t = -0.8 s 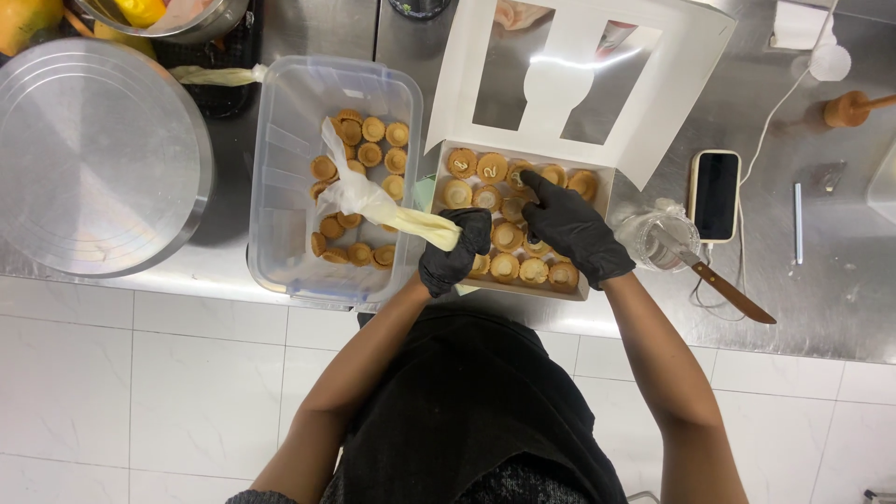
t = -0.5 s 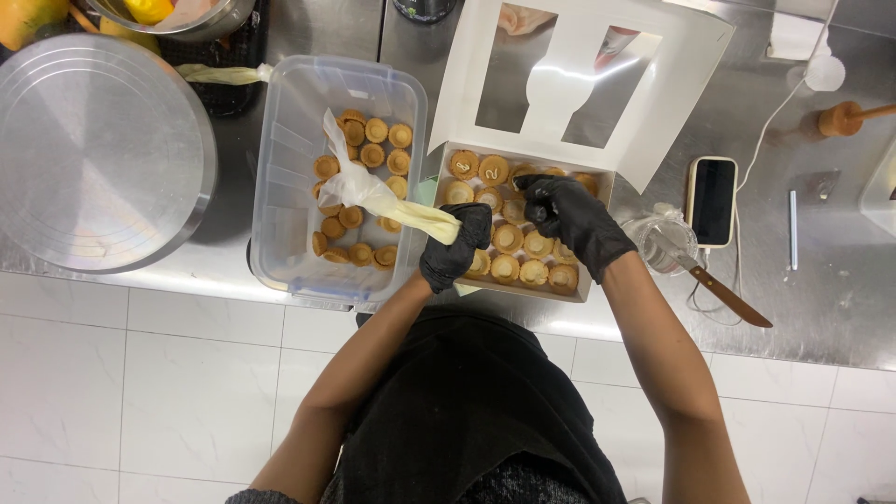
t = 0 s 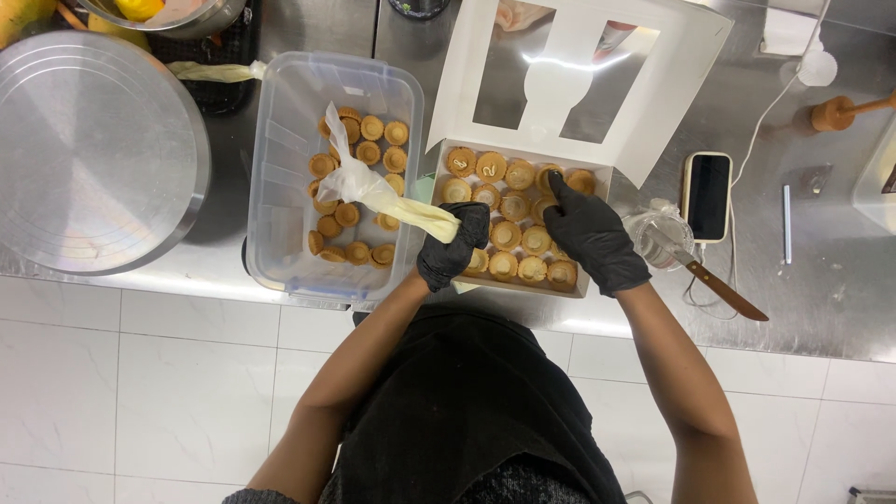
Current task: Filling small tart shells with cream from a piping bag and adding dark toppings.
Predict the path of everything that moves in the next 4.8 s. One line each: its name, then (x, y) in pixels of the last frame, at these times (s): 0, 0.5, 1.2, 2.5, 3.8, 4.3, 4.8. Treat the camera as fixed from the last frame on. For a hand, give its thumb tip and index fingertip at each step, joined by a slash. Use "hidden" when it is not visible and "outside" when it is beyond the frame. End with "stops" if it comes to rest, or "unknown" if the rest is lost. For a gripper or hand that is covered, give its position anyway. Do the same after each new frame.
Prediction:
piping bag of pale cream: (399, 209) (401, 208) (401, 206) (392, 206) (363, 209) (362, 208) (367, 222)
white windowed pastry box of tart shells: (531, 175) (537, 176) (537, 174) (536, 173) (542, 181) (545, 191) (540, 196)
left hand: (483, 215)/(476, 237) (483, 215)/(477, 237) (485, 216)/(477, 235) (477, 210)/(471, 233) (435, 185)/(451, 211) (436, 187)/(448, 211) (443, 197)/(456, 224)
right hand: (551, 208)/(552, 179) (549, 214)/(554, 193) (528, 216)/(523, 175) (500, 196)/(499, 169) (475, 202)/(481, 182) (471, 202)/(489, 180) (593, 258)/(591, 231)

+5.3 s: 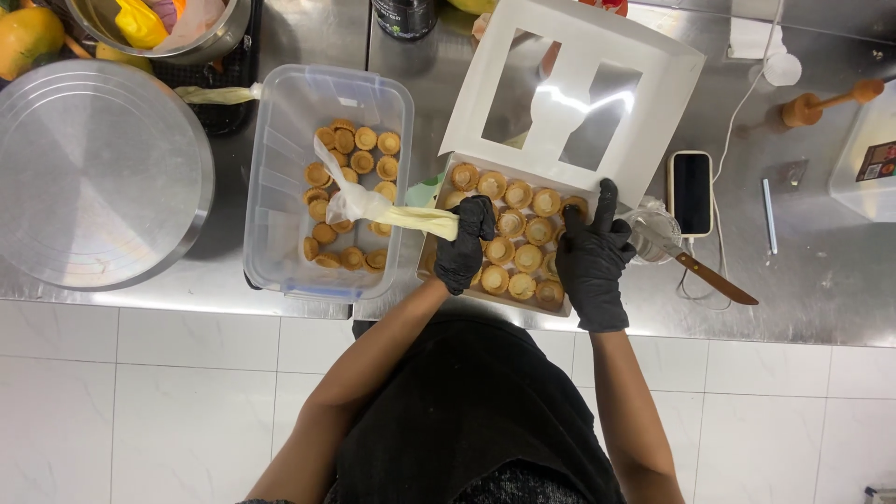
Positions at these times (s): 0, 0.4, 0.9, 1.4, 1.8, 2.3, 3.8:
piping bag of pale cream: (400, 216) (399, 215) (403, 211) (401, 212) (401, 212) (361, 195) (324, 170)
white windowed pastry box of tart shells: (529, 189) (528, 191) (528, 190) (527, 192) (526, 190) (529, 191) (509, 186)
left hand: (474, 204)/(482, 231) (476, 203)/(484, 232) (477, 202)/(487, 231) (476, 203)/(486, 232) (476, 203)/(485, 232) (426, 186)/(440, 217) (464, 294)/(458, 274)
right hand: (566, 247)/(565, 211) (572, 241)/(577, 218) (571, 244)/(566, 217) (565, 240)/(571, 215) (568, 240)/(572, 213) (567, 239)/(571, 216) (488, 249)/(493, 222)

